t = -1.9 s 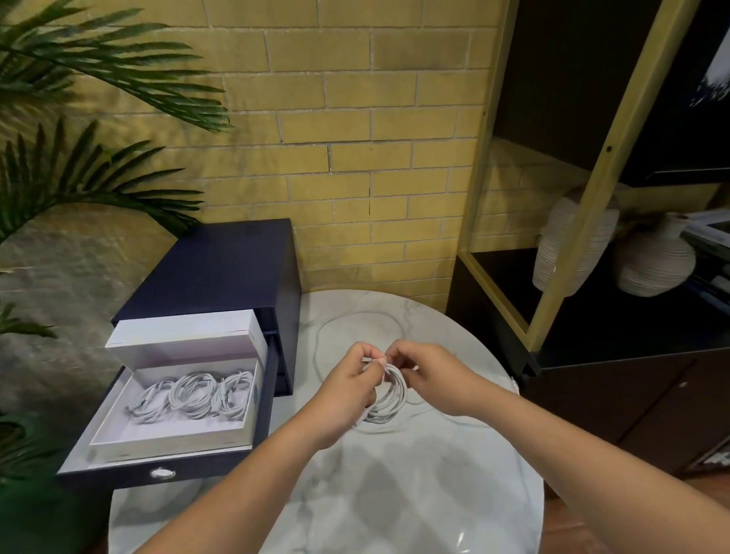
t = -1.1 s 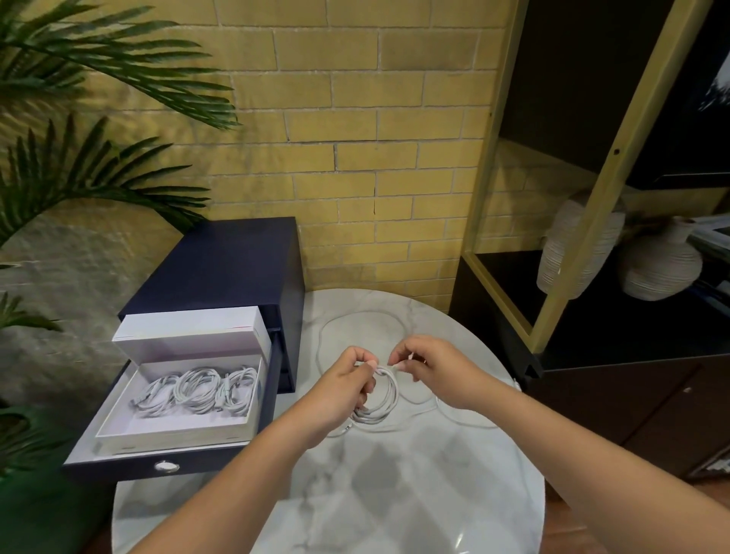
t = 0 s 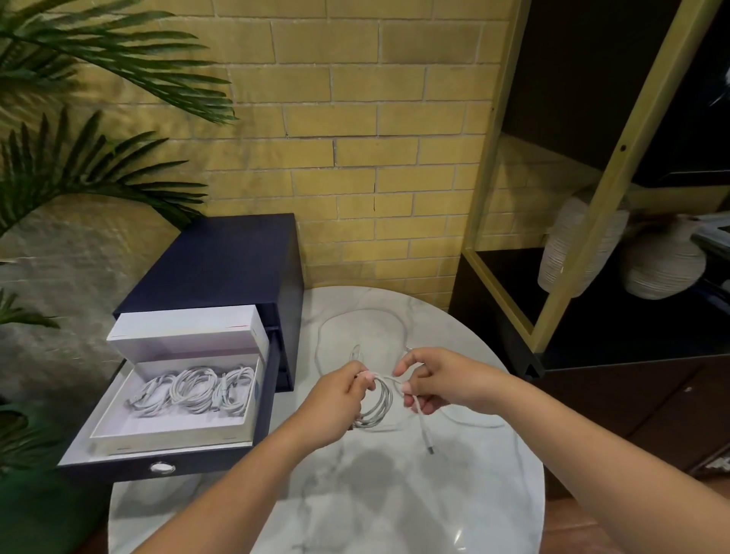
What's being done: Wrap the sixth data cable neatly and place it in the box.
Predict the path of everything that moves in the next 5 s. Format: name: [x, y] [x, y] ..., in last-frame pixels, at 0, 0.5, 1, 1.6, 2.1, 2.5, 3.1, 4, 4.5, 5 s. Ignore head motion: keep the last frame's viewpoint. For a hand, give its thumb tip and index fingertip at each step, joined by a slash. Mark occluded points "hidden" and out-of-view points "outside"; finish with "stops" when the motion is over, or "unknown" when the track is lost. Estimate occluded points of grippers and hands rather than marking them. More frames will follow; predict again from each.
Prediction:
white data cable (sixth): [378, 402] [375, 390] [381, 401] [394, 395] [377, 395] [365, 389] [377, 385] [384, 376] [379, 368] [380, 368]
left hand: [370, 369]/[372, 388] [365, 362]/[377, 378] [375, 371]/[385, 384] [396, 398]/[396, 364] [371, 393]/[373, 368] [345, 375]/[359, 371] [357, 367]/[373, 368] [390, 413]/[383, 375] [380, 394]/[378, 360] [365, 368]/[377, 361]
right hand: [400, 386]/[395, 377] [383, 384]/[380, 366] [376, 388]/[387, 378] [392, 385]/[393, 376] [396, 388]/[370, 374] [384, 409]/[363, 370] [391, 396]/[379, 384] [399, 386]/[391, 374] [394, 389]/[390, 352] [394, 386]/[388, 357]

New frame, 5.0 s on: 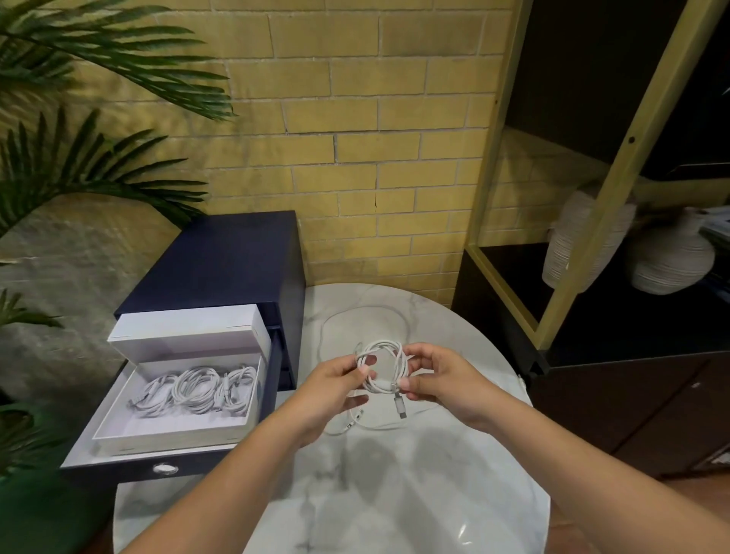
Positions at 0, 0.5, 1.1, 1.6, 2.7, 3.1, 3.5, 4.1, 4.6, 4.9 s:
white data cable (sixth): [383, 368] [384, 375] [379, 399] [378, 414] [376, 397] [385, 402] [382, 407] [390, 398] [397, 401] [383, 401]
left hand: [368, 368]/[379, 360] [380, 387]/[383, 371] [379, 370]/[379, 388] [376, 370]/[379, 397] [381, 373]/[376, 382] [381, 372]/[378, 386] [371, 370]/[363, 386] [375, 352]/[378, 372] [390, 356]/[378, 374] [379, 370]/[376, 379]
right hand: [397, 385]/[391, 357] [401, 389]/[394, 365] [401, 382]/[382, 373] [397, 384]/[381, 387] [405, 391]/[390, 383] [391, 379]/[394, 390] [406, 395]/[388, 394] [398, 385]/[387, 393] [390, 380]/[378, 384] [398, 365]/[397, 367]

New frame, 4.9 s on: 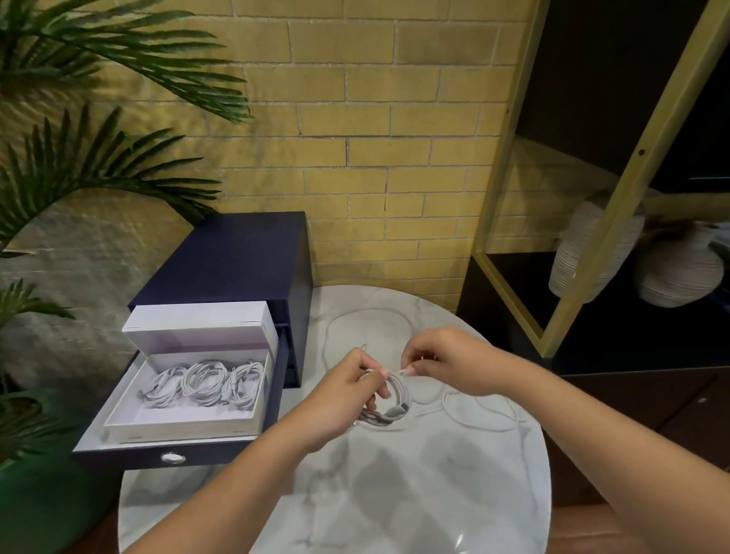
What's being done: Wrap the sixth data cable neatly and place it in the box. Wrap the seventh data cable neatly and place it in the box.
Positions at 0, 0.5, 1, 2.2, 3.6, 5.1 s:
white data cable (sixth): [388, 400] [390, 408] [386, 405] [300, 396] [164, 395] [153, 405]
left hand: [385, 369]/[382, 378] [384, 378]/[383, 384] [387, 376]/[387, 380] [300, 361]/[297, 369] [148, 406]/[163, 369] [411, 413]/[413, 405]
right hand: [404, 365]/[402, 367] [389, 402]/[398, 378] [391, 397]/[390, 384] [302, 395]/[302, 368] [177, 399]/[168, 392] [470, 421]/[471, 411]

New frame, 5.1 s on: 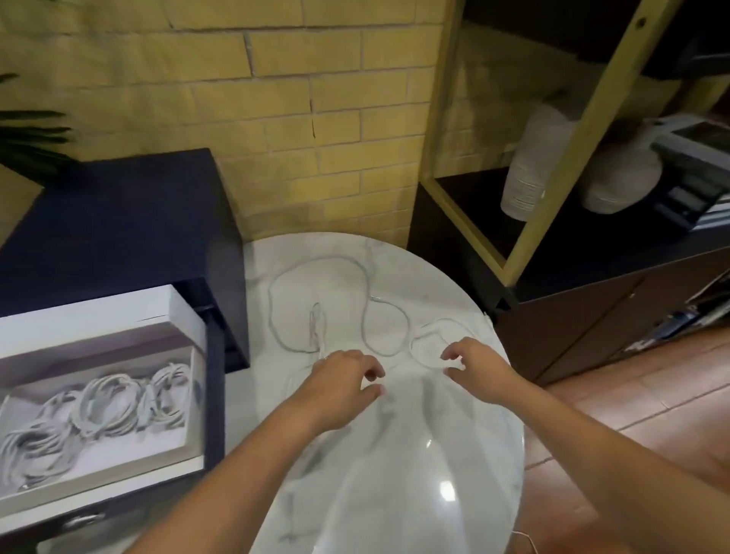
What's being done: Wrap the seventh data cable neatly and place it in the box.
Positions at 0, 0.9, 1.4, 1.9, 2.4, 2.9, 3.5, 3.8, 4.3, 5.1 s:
white data cable (seventh): [433, 345] [449, 315] [433, 260] [424, 328] [389, 341] [338, 406] [361, 368] [369, 331] [336, 348] [347, 334]
left hand: [385, 382]/[384, 370] [443, 392]/[429, 353] [396, 331]/[413, 343] [411, 340]/[426, 368] [374, 341]/[392, 384] [339, 360]/[358, 344] [332, 370]/[358, 378] [334, 353]/[360, 386] [328, 325]/[338, 295] [326, 350]/[361, 369]
right hand: [444, 368]/[442, 357] [452, 318]/[443, 322] [466, 291]/[454, 276] [431, 318]/[420, 319] [390, 334]/[389, 347] [337, 456]/[361, 455] [388, 367]/[375, 359] [408, 314]/[399, 309] [359, 402]/[347, 394] [381, 310]/[381, 305]

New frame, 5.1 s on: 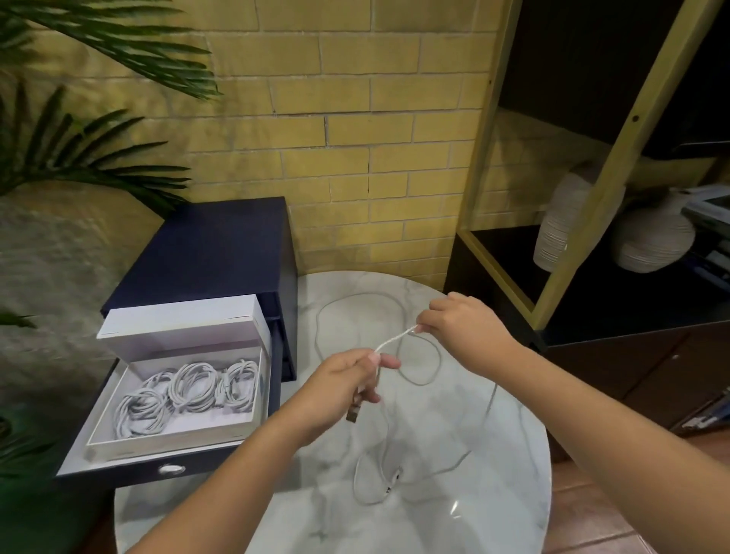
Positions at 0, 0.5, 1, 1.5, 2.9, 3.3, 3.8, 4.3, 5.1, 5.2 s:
white data cable (seventh): [388, 345] [363, 350] [367, 363] [381, 341] [374, 339] [367, 342] [344, 339] [358, 369] [372, 350] [371, 342]
left hand: [373, 349]/[399, 367] [360, 326]/[365, 304] [358, 353]/[368, 351] [369, 340]/[389, 360] [369, 343]/[383, 361] [361, 324]/[382, 317] [348, 332]/[362, 316] [367, 378]/[353, 391] [366, 332]/[391, 335] [368, 331]/[390, 324]
right hand: [417, 329]/[418, 325] [378, 394]/[379, 400] [400, 345]/[395, 347] [408, 324]/[396, 322] [399, 317]/[397, 320] [394, 354]/[385, 359] [387, 402]/[382, 411] [408, 348]/[398, 351] [397, 348]/[407, 371] [391, 358]/[401, 379]

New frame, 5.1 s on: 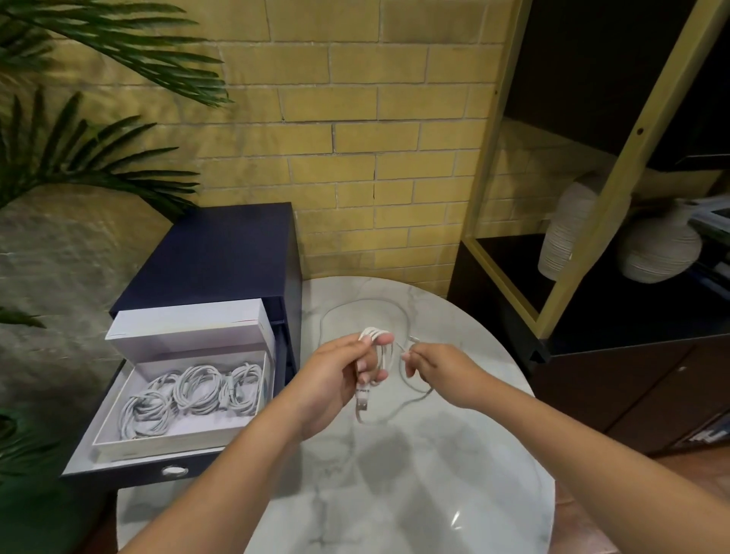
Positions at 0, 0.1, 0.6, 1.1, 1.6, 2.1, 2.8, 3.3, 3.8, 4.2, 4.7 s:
white data cable (seventh): [375, 356] [374, 348] [353, 345] [376, 371] [372, 367] [380, 346] [347, 339] [369, 358] [385, 380] [376, 375] [377, 374]
left hand: [370, 338]/[395, 342] [372, 337]/[393, 331] [354, 358]/[361, 353] [374, 373]/[359, 390] [364, 359]/[371, 385] [369, 333]/[394, 336] [372, 342]/[363, 357] [377, 359]/[379, 371] [377, 350]/[380, 379] [370, 340]/[378, 365] [373, 345]/[379, 371]
right hand: [401, 354]/[410, 378] [394, 364]/[403, 385] [389, 397]/[387, 396] [414, 371]/[406, 373] [415, 375]/[416, 383] [399, 367]/[402, 383] [376, 377]/[386, 387] [397, 344]/[395, 348] [391, 345]/[381, 342] [372, 371]/[371, 346] [374, 373]/[372, 370]

